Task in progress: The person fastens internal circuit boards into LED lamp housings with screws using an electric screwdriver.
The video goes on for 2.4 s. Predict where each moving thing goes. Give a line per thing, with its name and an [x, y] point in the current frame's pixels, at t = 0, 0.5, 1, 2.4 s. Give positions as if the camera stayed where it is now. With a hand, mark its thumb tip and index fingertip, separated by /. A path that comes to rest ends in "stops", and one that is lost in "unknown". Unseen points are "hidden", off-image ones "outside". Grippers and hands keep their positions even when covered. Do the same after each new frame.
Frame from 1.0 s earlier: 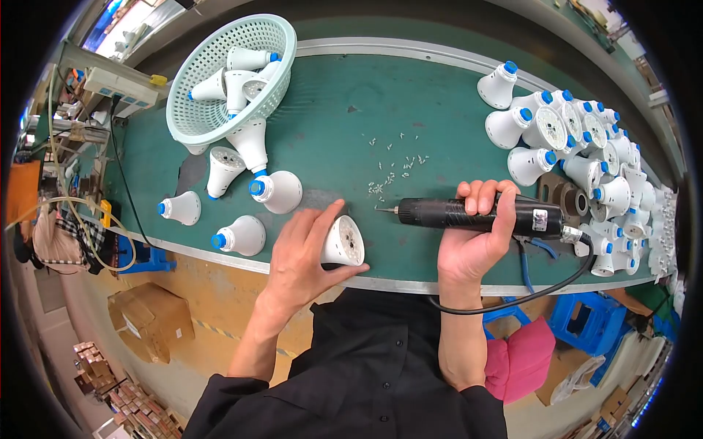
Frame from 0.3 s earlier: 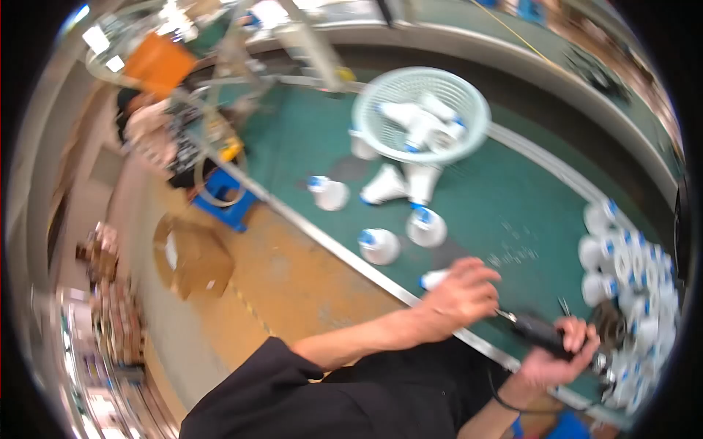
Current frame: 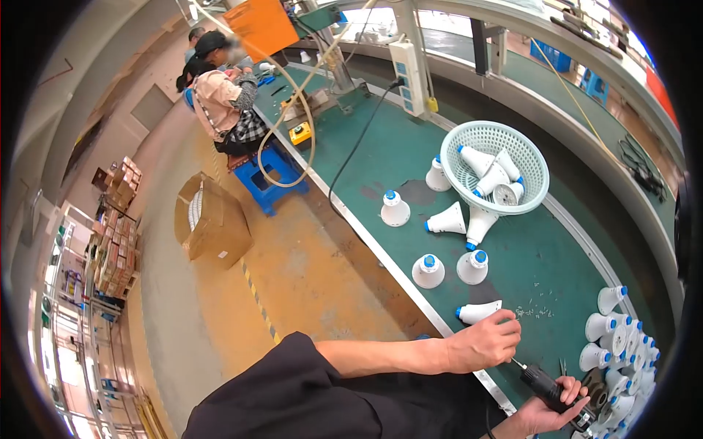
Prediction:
black electric screwdriver: [552, 393] [548, 402] [556, 407] [557, 416]
white LED lamp housing with blue cap: [480, 313] [480, 313] [480, 313] [466, 381]
left hand: [505, 357]/[505, 351] [502, 370]/[500, 363] [495, 341]/[508, 292] [462, 388]/[481, 372]
right hand: [587, 397]/[580, 396] [588, 413]/[582, 406] [585, 414]/[579, 411] [576, 423]/[572, 415]

